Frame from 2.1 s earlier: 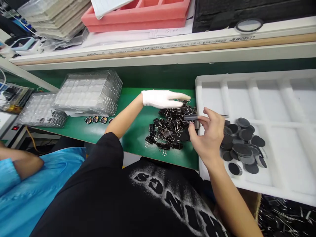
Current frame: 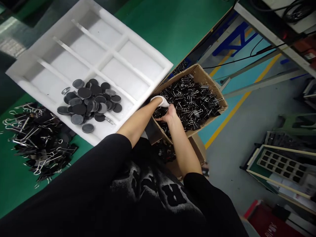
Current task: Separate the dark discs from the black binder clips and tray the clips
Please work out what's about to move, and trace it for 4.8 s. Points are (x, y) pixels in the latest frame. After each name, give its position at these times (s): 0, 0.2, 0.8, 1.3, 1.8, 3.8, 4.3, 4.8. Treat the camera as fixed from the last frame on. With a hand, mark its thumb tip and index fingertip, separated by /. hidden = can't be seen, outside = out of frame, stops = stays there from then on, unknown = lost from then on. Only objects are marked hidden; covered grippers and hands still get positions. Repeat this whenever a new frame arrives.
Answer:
handful of black binder clips: (163, 111) (165, 111) (189, 100) (121, 115) outside hidden hidden hidden
left hand: (171, 105)/(165, 107) (171, 105)/(169, 107) (197, 86)/(193, 89) outside/(148, 11) outside outside (11, 117)/(19, 114) (7, 119)/(6, 124)
right hand: (170, 102)/(160, 104) (175, 102)/(167, 103) (205, 84)/(193, 82) outside outside unknown

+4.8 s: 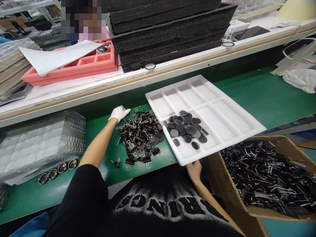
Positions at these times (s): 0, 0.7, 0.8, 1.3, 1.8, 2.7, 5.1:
white foam compartment tray: (202, 117) (202, 117) (202, 117) (203, 108) (194, 101) (194, 101) (197, 104)
round metal watch case: (104, 138) (104, 138) (104, 138) (104, 138) (104, 138) (104, 138) (114, 134)
left hand: (130, 110)/(126, 112) (143, 125)/(136, 126) (144, 127)/(137, 127) (147, 110)/(151, 111) (149, 110)/(152, 107) (144, 162)/(129, 144) (115, 131)/(115, 133)
right hand: (188, 155)/(188, 158) (152, 140)/(156, 136) (160, 143)/(164, 134) (176, 151)/(177, 144) (172, 139)/(171, 135) (169, 142)/(169, 134) (143, 129)/(142, 131)

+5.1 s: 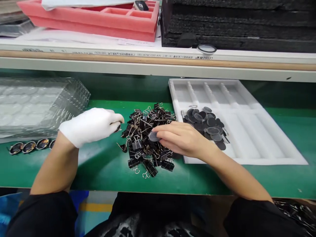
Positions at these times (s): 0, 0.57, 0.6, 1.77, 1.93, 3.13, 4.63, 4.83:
round metal watch case: (118, 126) (150, 122) (149, 124) (203, 91) (209, 90) (178, 120) (169, 133) (170, 136)
dark round disc: (154, 136) (151, 124) (149, 125) (207, 91) (213, 89) (179, 120) (170, 135) (171, 137)
black binder clip: hidden hidden hidden hidden hidden (163, 128) (173, 124) (175, 127)
left hand: (120, 123)/(120, 124) (152, 123)/(155, 115) (152, 125)/(155, 115) unknown
right hand: (162, 136)/(159, 138) (160, 134)/(151, 134) (159, 135)/(150, 134) (204, 87)/(208, 88) (208, 88)/(212, 88) (175, 124)/(175, 118) (169, 139)/(159, 123) (170, 141)/(163, 130)

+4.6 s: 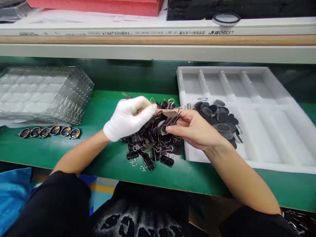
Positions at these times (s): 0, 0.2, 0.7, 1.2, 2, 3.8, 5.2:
round metal watch case: (166, 127) (167, 130) (171, 137) (173, 124) (178, 111) hidden hidden
dark round disc: (167, 128) (167, 131) (170, 128) (174, 125) (178, 112) hidden hidden
black binder clip: (171, 117) (170, 120) (171, 132) (178, 116) (186, 104) (190, 72) (193, 70)
black binder clip: hidden hidden (155, 128) (163, 122) (171, 113) (184, 72) (186, 70)
round metal watch case: (75, 134) (75, 134) (75, 134) (75, 134) (75, 134) (75, 134) (91, 135)
left hand: (151, 104)/(145, 116) (137, 96)/(136, 113) (157, 135)/(139, 132) (153, 128)/(141, 130) (155, 119)/(145, 125) (144, 96)/(146, 98) (95, 138)/(88, 132)
right hand: (164, 133)/(156, 115) (166, 135)/(160, 123) (172, 144)/(163, 134) (172, 126)/(171, 119) (171, 112)/(184, 106) (189, 71)/(190, 68) (172, 124)/(173, 121)

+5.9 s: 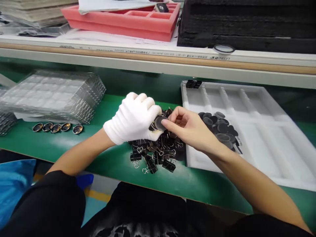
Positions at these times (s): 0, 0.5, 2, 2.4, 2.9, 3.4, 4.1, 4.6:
round metal watch case: (159, 123) (193, 102) (190, 110) (190, 107) (191, 108) (165, 133) (180, 120) (182, 122)
dark round disc: (161, 122) (196, 101) (190, 109) (191, 106) (190, 108) (165, 133) (180, 120) (183, 121)
black binder clip: hidden hidden (176, 108) (179, 107) (194, 95) (173, 125) (194, 108) (196, 109)
black binder clip: hidden hidden hidden hidden (143, 127) (161, 124) (167, 114) (169, 117)
left hand: (160, 125)/(155, 116) (156, 93)/(148, 94) (166, 111)/(159, 116) (165, 99)/(158, 111) (138, 128)/(132, 123) (161, 118)/(163, 108) (169, 119)/(159, 119) (169, 122)/(164, 119)
right hand: (156, 125)/(171, 123) (193, 98)/(193, 101) (184, 110)/(185, 105) (185, 106)/(186, 104) (187, 104)/(193, 106) (162, 136)/(167, 128) (180, 122)/(189, 114) (180, 119)/(181, 111)

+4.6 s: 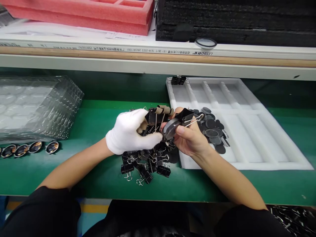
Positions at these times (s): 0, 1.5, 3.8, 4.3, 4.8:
round metal watch case: (171, 129) (177, 124) hidden hidden hidden
dark round disc: (172, 130) (177, 126) hidden hidden hidden
black binder clip: (185, 117) (183, 114) (184, 85) stops
black binder clip: (157, 118) (157, 128) (176, 86) stops
round metal watch case: (52, 147) (52, 147) (52, 147) (52, 147) (81, 153)
left hand: (157, 131)/(151, 126) (160, 140)/(140, 142) (92, 138)/(100, 128) (56, 157)/(43, 148) (90, 154)/(79, 145)
right hand: (168, 130)/(168, 117) (175, 134)/(187, 111) (185, 95)/(185, 94) unknown

